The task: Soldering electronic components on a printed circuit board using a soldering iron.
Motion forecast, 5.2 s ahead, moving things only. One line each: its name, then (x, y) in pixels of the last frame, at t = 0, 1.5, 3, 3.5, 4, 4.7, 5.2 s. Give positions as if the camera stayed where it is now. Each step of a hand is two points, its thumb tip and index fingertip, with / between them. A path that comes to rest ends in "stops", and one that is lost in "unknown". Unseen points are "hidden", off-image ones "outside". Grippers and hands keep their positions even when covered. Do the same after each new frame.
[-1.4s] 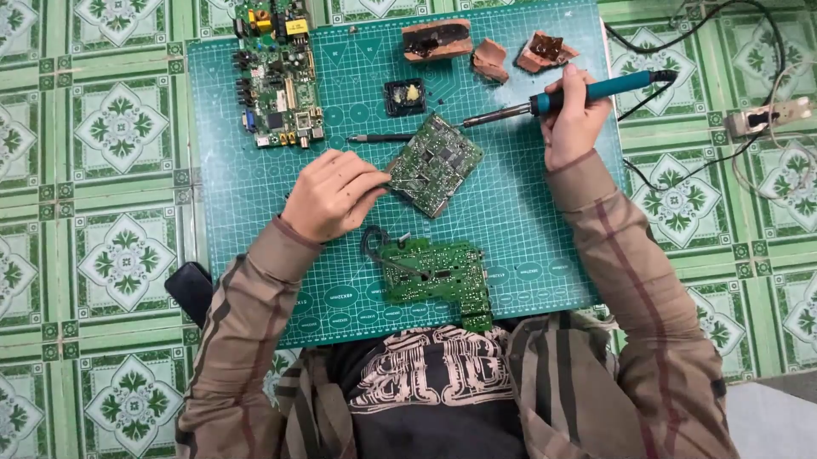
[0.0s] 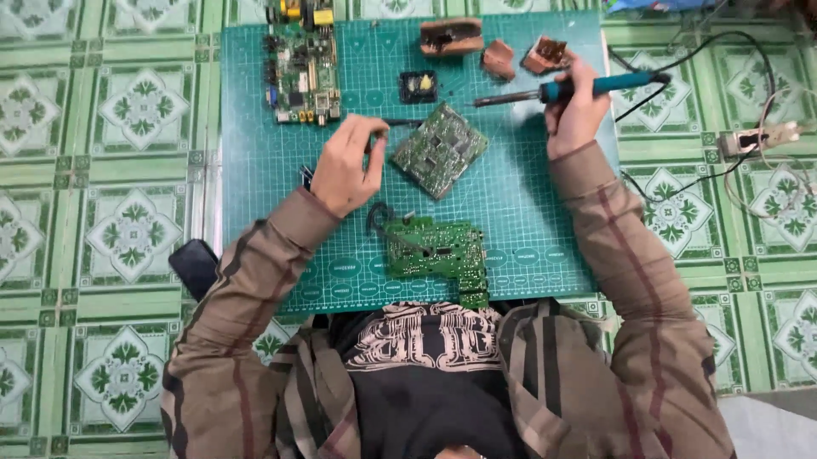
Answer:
teal-handled soldering iron: (564, 89) (540, 106) stops
left hand: (380, 141)/(387, 129) (401, 156)/(406, 148) stops
right hand: (584, 63)/(571, 52) (546, 78)/(539, 93) (553, 75)/(542, 82) (552, 75)/(543, 84) (552, 75)/(543, 84) (555, 78)/(545, 95) (551, 79)/(543, 98)

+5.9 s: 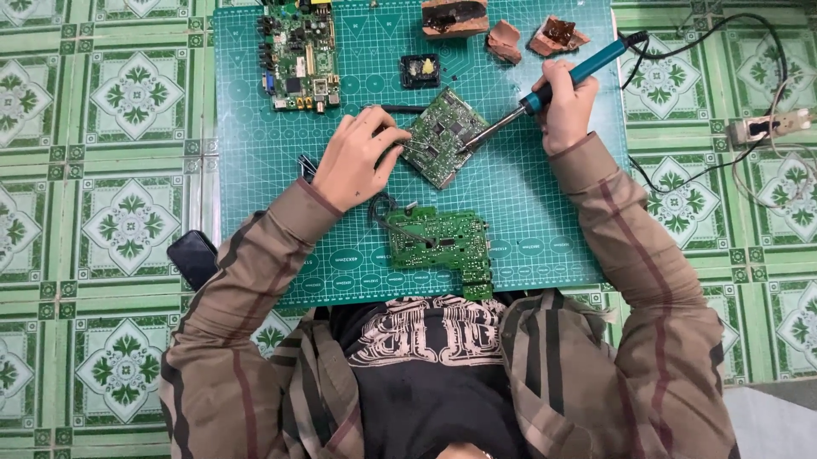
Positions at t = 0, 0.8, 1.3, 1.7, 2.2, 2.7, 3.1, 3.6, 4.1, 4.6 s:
right hand: (554, 63)/(547, 75) (549, 66)/(543, 85) (551, 67)/(545, 85) (559, 65)/(551, 79) (566, 62)/(558, 67) (567, 63)/(558, 79) (568, 64)/(562, 70) (572, 66)/(566, 70) (570, 68)/(563, 75) (565, 70)/(558, 80)

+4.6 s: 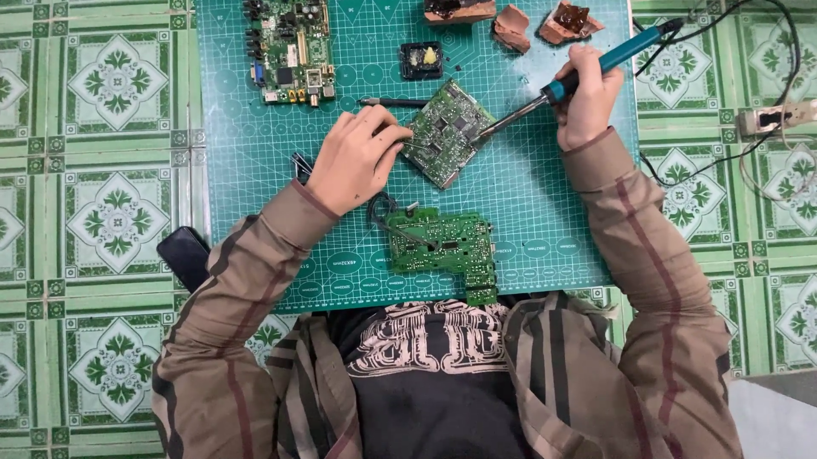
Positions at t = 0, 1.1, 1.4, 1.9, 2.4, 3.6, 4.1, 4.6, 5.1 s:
teal-handled soldering iron: (569, 83) (551, 95) (550, 96) (555, 96) (554, 96) (554, 96) (552, 97) (553, 97) (559, 92)
right hand: (583, 49)/(573, 59) (559, 61)/(553, 73) (558, 62)/(552, 75) (559, 63)/(558, 78) (557, 62)/(556, 80) (560, 63)/(555, 82) (556, 65)/(552, 83) (559, 63)/(557, 82) (569, 58)/(565, 75)

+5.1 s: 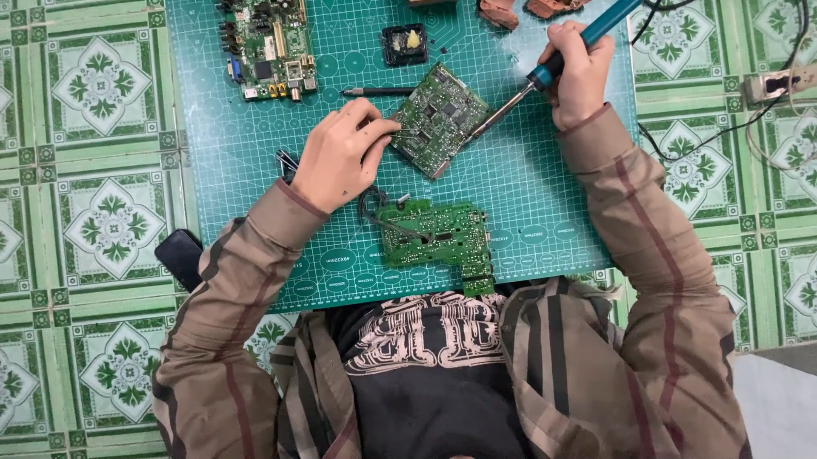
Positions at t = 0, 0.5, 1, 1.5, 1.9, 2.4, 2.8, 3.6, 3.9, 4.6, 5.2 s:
right hand: (562, 28)/(558, 47) (563, 27)/(556, 40) (565, 25)/(559, 46) (561, 27)/(555, 39) (561, 26)/(557, 36) (566, 28)/(562, 38) (563, 30)/(555, 47) (556, 31)/(555, 38) (566, 25)/(568, 28) (560, 28)/(556, 43) (571, 25)/(561, 42)

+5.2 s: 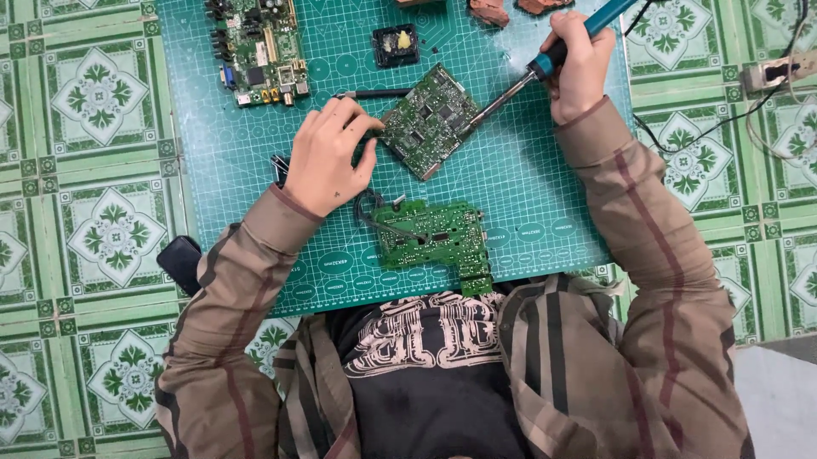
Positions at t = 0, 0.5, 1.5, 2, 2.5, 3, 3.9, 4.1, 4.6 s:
teal-handled soldering iron: (554, 56) (569, 43) (564, 49) (577, 46) (539, 45) (553, 51) (540, 74) (530, 62) (532, 58)
black tweezers: hidden (355, 137) (355, 137) (355, 137) (354, 152) (352, 166) (343, 126) (340, 104) (330, 77)
left hand: (370, 139)/(376, 127) (324, 163)/(309, 121) (329, 129)/(321, 118) (316, 148)/(309, 146) (348, 175)/(347, 158) (359, 175)/(359, 166) (345, 125)/(348, 116) (332, 116)/(339, 102) (320, 82)/(327, 64)
right hand: (564, 19)/(555, 36) (583, 5)/(565, 35) (574, 9)/(562, 35) (600, 3)/(583, 27) (553, 1)/(544, 27) (565, 16)/(559, 42) (557, 32)/(539, 63) (542, 30)/(528, 49) (552, 32)/(532, 45)

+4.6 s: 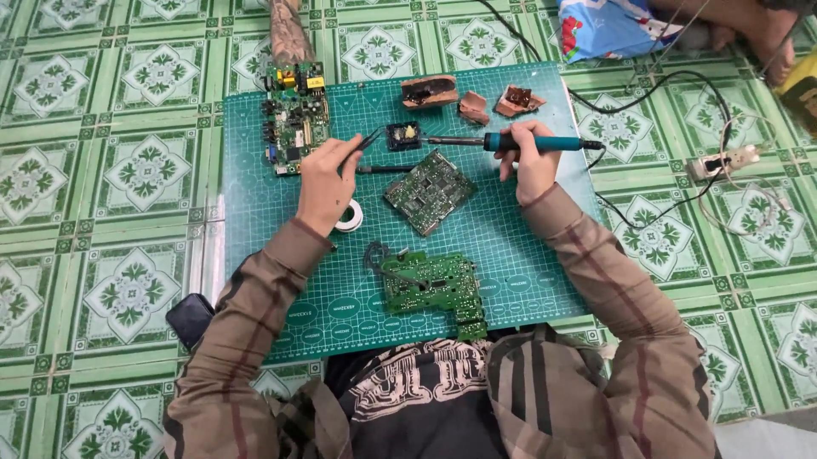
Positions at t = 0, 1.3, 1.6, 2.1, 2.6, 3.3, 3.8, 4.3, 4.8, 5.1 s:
teal-handled soldering iron: (507, 142) (509, 144) (510, 144) (511, 142) (510, 144) (511, 144) (524, 149) (516, 155) (512, 156) (505, 162)
black tweezers: (361, 145) (353, 135) (355, 132) hidden hidden hidden (385, 177) (390, 182) stops
left hand: (355, 146)/(361, 135) (349, 134)/(354, 122) (352, 131)/(355, 122) (350, 136)/(356, 129) (353, 135)/(357, 127) (350, 139)/(358, 134) (374, 177)/(387, 174) (384, 182)/(391, 185) stops
right hand: (519, 125)/(505, 134) (519, 123)/(507, 135) (519, 122)/(507, 133) (520, 121)/(507, 135) (519, 122)/(506, 136) (521, 123)/(508, 137) (540, 121)/(526, 141) (532, 125)/(518, 148) (527, 127)/(510, 149) (515, 133)/(499, 155)

